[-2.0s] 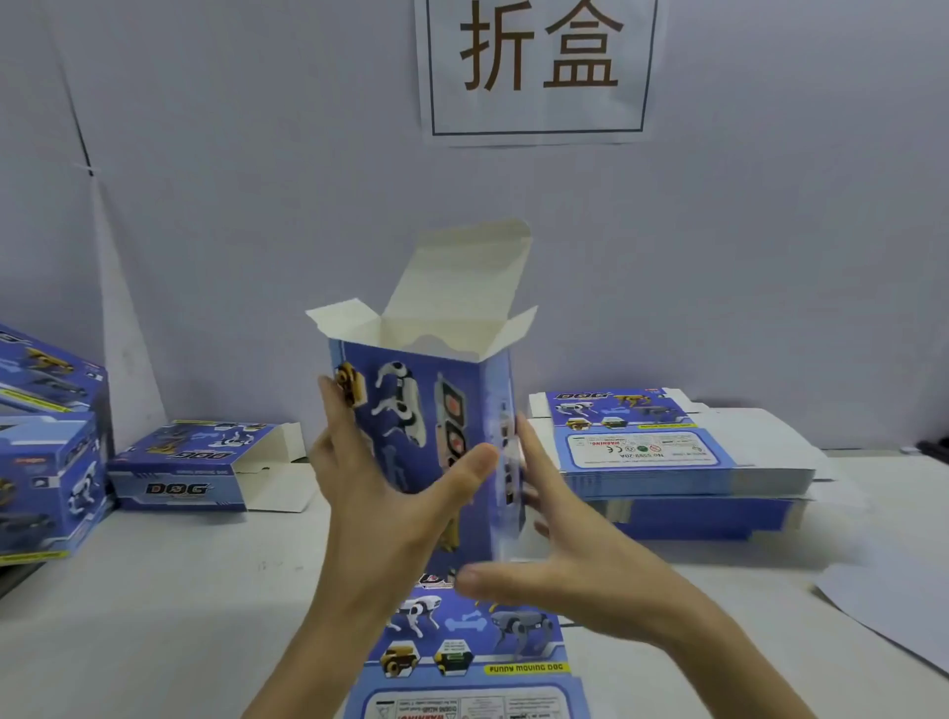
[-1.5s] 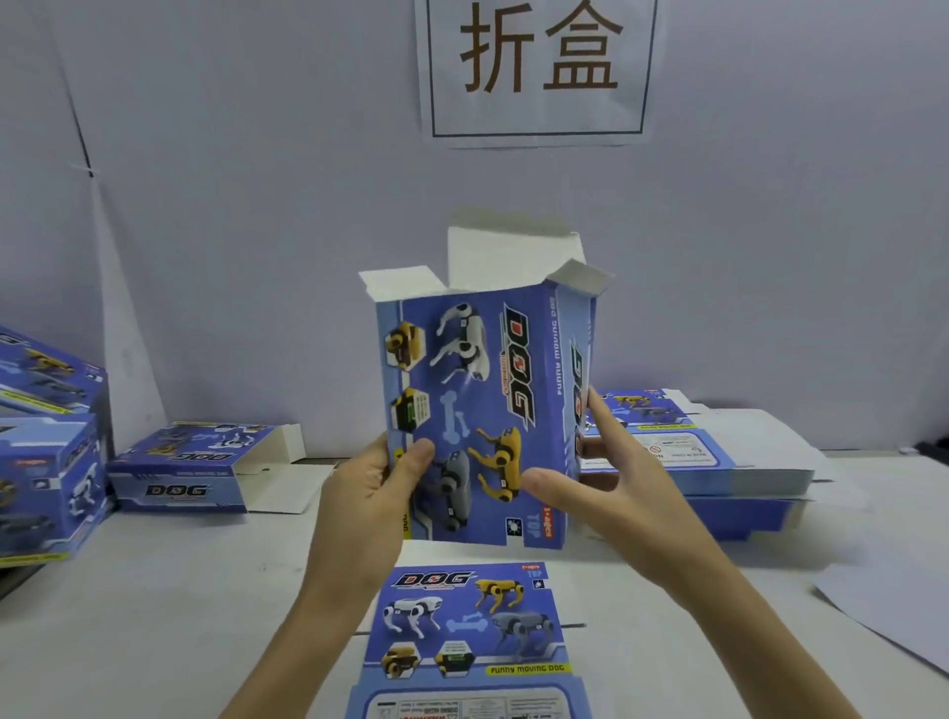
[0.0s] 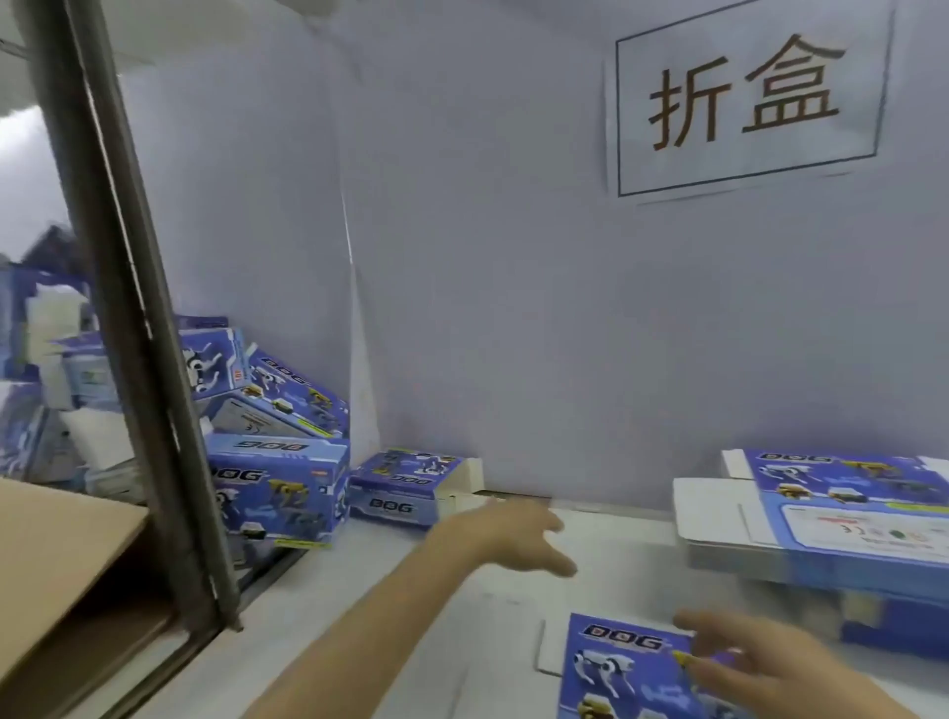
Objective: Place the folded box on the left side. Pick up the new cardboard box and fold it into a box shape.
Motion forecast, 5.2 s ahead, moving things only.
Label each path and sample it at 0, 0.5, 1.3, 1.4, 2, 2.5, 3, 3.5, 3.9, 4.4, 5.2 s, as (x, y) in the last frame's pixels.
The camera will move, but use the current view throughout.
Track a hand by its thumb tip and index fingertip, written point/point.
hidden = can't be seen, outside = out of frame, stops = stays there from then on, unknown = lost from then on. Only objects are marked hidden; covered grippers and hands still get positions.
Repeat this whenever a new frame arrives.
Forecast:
blue robot dog cardboard box: (638, 682) outside (791, 484) (822, 471) (855, 500) (870, 547) (817, 545) (835, 517) (869, 480) (939, 522) (815, 541)
left hand: (575, 562)/(558, 525) outside/(639, 636) (606, 434)/(605, 421) (624, 443)/(628, 424) (630, 477)/(617, 419) (720, 528)/(631, 425) (639, 493)/(632, 484) (692, 514)/(635, 457) (745, 592)/(669, 449) (724, 582)/(663, 467) (661, 603)/(660, 481)
right hand: (668, 642)/(657, 607) outside/(706, 693) (815, 507)/(891, 419) (861, 491)/(919, 420) (856, 494)/(860, 433) (831, 527)/(802, 510) (822, 527)/(806, 549) (825, 514)/(804, 509) (867, 479)/(900, 518) outside/(885, 463) (825, 498)/(820, 487)

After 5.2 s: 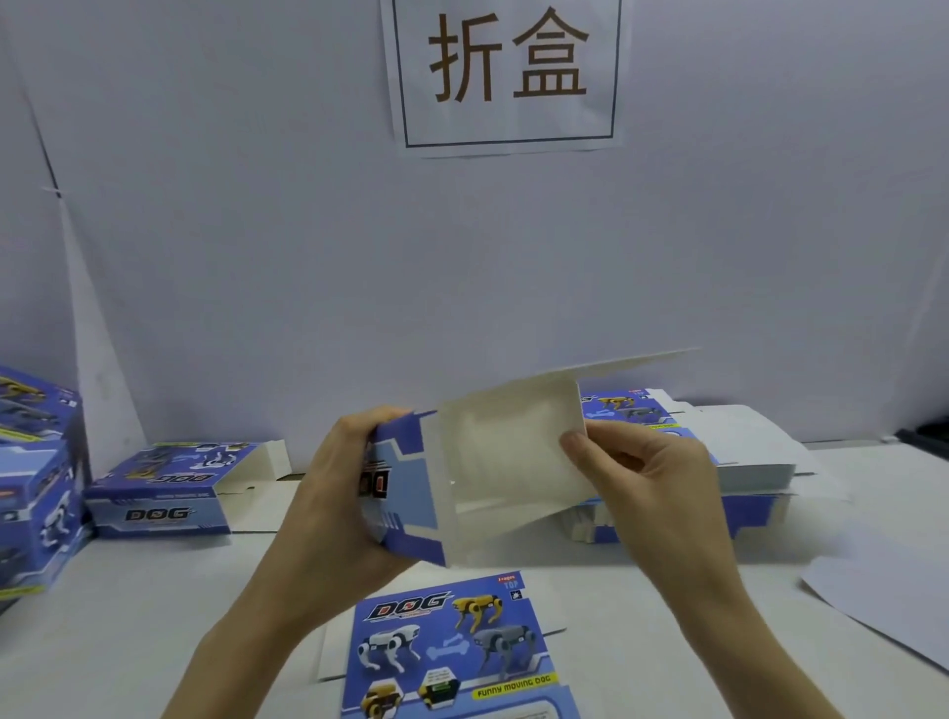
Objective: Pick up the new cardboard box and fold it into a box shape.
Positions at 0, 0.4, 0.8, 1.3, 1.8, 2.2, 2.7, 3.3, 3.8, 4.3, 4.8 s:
blue robot dog cardboard box: (477, 474) (485, 451) (485, 481) (481, 492) (484, 481) (483, 490) (468, 501) (478, 472) (493, 453) (488, 437) (466, 473)
left hand: (434, 556)/(421, 436) (429, 463)/(408, 386) (402, 441)/(412, 453) (379, 444)/(400, 446) (381, 446)/(411, 441) (356, 596)/(475, 529) (418, 471)/(435, 483) (430, 587)/(399, 371) (492, 531)/(415, 419) (482, 547)/(420, 420) (439, 569)/(409, 413)
right hand: (558, 430)/(551, 421) (574, 439)/(568, 442) (564, 450)/(564, 436) (563, 443)/(570, 450) (579, 455)/(562, 471) (557, 451)/(554, 448) (535, 485)/(536, 466) (588, 432)/(586, 424) (599, 421)/(608, 374) (606, 394)/(556, 405) (523, 475)/(509, 491)

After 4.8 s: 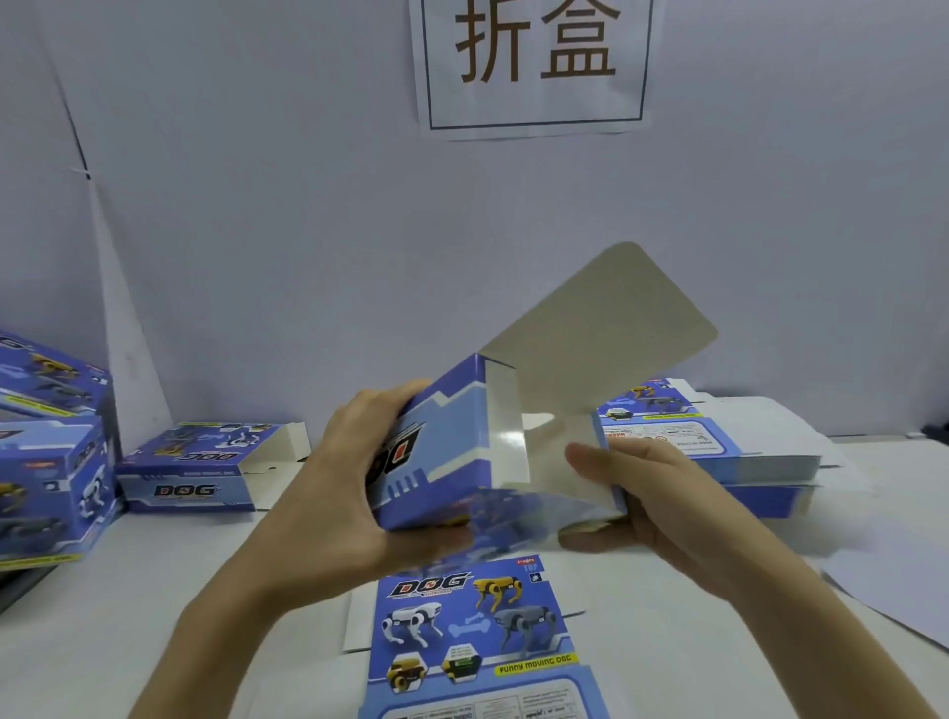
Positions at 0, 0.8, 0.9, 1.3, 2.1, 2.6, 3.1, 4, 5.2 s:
blue robot dog cardboard box: (497, 452) (481, 420) (493, 420) (471, 417) (457, 448) (457, 439) (457, 453) (444, 463) (485, 447)
left hand: (473, 544)/(443, 392) (494, 532)/(394, 332) (507, 541)/(385, 331) (473, 529)/(397, 330) (505, 536)/(459, 367) (505, 527)/(437, 351) (523, 544)/(439, 350) (524, 550)/(475, 356) (549, 555)/(477, 350)
right hand: (552, 457)/(537, 472) (683, 362)/(658, 353) (632, 394)/(611, 391) (615, 401)/(589, 401) (678, 374)/(646, 370) (640, 385)/(609, 363) (600, 390)/(579, 348) (501, 486)/(537, 336) (587, 410)/(553, 326)

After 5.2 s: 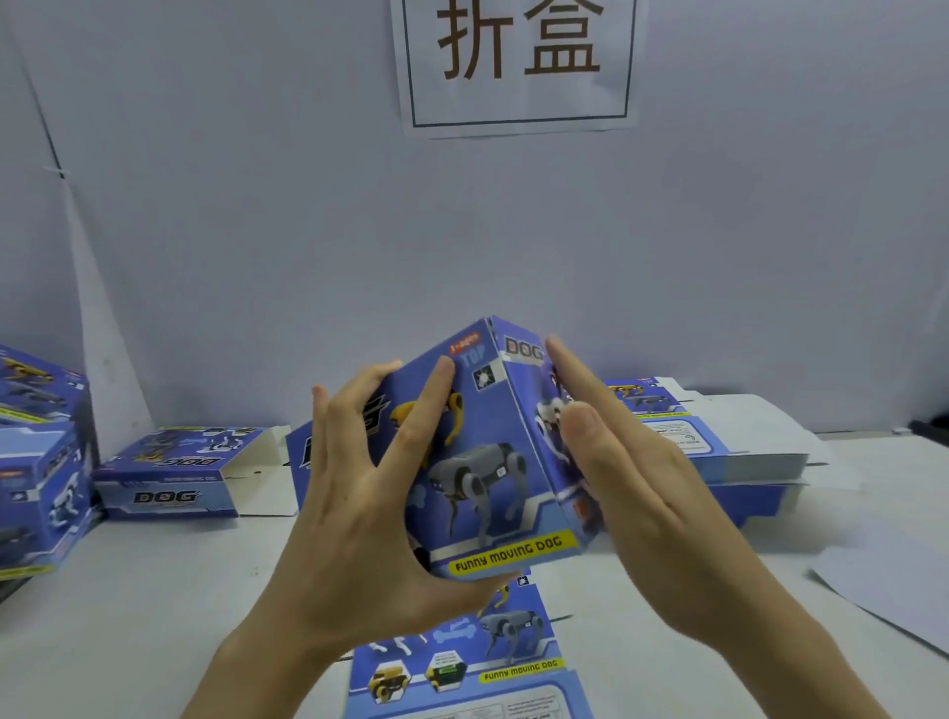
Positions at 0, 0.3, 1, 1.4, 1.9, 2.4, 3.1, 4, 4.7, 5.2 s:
blue robot dog cardboard box: (460, 452) (443, 457) (424, 381) (483, 434) (478, 446) (484, 416) (443, 448) (436, 457) (443, 482) (455, 475)
left hand: (528, 563)/(453, 352) (509, 557)/(438, 353) (441, 443)/(414, 420) (447, 503)/(405, 387) (450, 520)/(408, 393) (383, 403)/(390, 391) (400, 444)/(434, 416) (502, 557)/(409, 361) (516, 573)/(450, 373) (495, 587)/(429, 363)
right hand: (562, 413)/(530, 327) (486, 510)/(504, 345) (538, 441)/(606, 347) (605, 382)/(596, 382) (582, 422)/(564, 422) (597, 412)/(566, 395) (539, 468)/(543, 479) (535, 456)/(541, 463) (613, 420)/(594, 430) (619, 399)/(595, 416)

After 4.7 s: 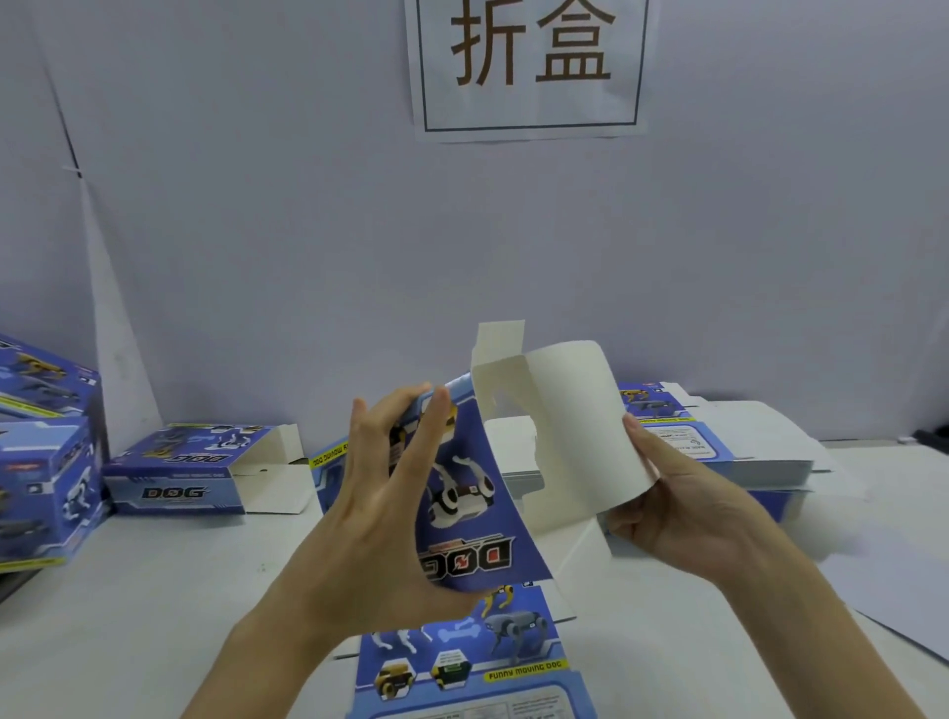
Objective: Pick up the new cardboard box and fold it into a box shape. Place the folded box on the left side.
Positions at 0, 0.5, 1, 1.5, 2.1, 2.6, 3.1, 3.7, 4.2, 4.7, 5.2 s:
blue robot dog cardboard box: (452, 482) (463, 474) (477, 482) (496, 492) (536, 513) (452, 457) (466, 448) (463, 446) (470, 448) (119, 225) (229, 437)
left hand: (525, 572)/(463, 374) (505, 585)/(444, 364) (502, 575)/(473, 397) (516, 579)/(472, 409) (559, 597)/(494, 393) (501, 480)/(340, 375) (434, 447)/(427, 448) (429, 447)/(402, 508) (424, 450)/(429, 506) (29, 275)/(120, 298) (451, 589)/(453, 559)
right hand: (621, 423)/(601, 433) (627, 402)/(603, 419) (658, 395)/(654, 363) (631, 396)/(612, 374) (576, 431)/(552, 439) (448, 583)/(489, 422) (504, 518)/(503, 433) (504, 502)/(519, 408) (492, 503)/(522, 413) (424, 436)/(453, 382) (432, 569)/(427, 540)

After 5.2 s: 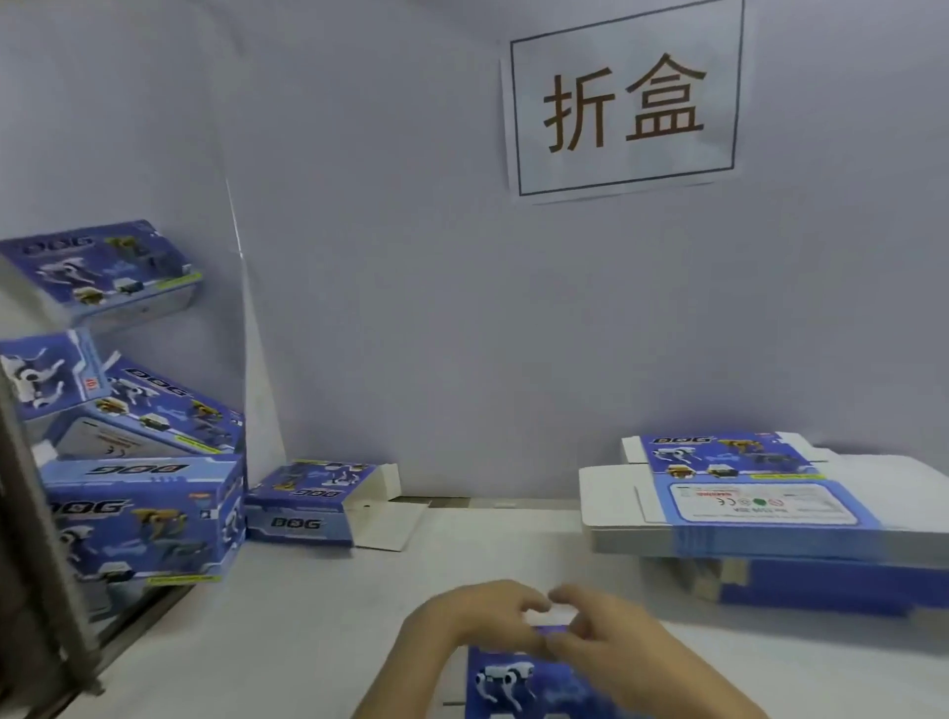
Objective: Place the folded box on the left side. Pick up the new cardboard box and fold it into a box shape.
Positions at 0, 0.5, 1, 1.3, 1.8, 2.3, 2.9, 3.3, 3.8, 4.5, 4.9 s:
blue robot dog cardboard box: (534, 689) (579, 717) (558, 587) (586, 503) (624, 500) (625, 536) (631, 531) (647, 535) (652, 483) (685, 511) (667, 536)
left hand: (554, 646)/(552, 614) (573, 700)/(555, 613) (474, 483)/(464, 463) (466, 462)/(461, 437) (499, 474)/(475, 422) (550, 506)/(481, 428) (514, 499)/(505, 479) (529, 504)/(513, 485) (582, 568)/(516, 444) (604, 576)/(508, 462) (552, 512)/(492, 452)
right hand: (537, 624)/(530, 592) (599, 667)/(594, 637) (661, 497)/(705, 418) (640, 496)/(663, 446) (633, 487)/(673, 433) (633, 523)/(623, 535) (652, 507)/(649, 516) (650, 503)/(655, 516) (728, 484)/(663, 469) (762, 443)/(665, 438) (660, 518)/(654, 538)

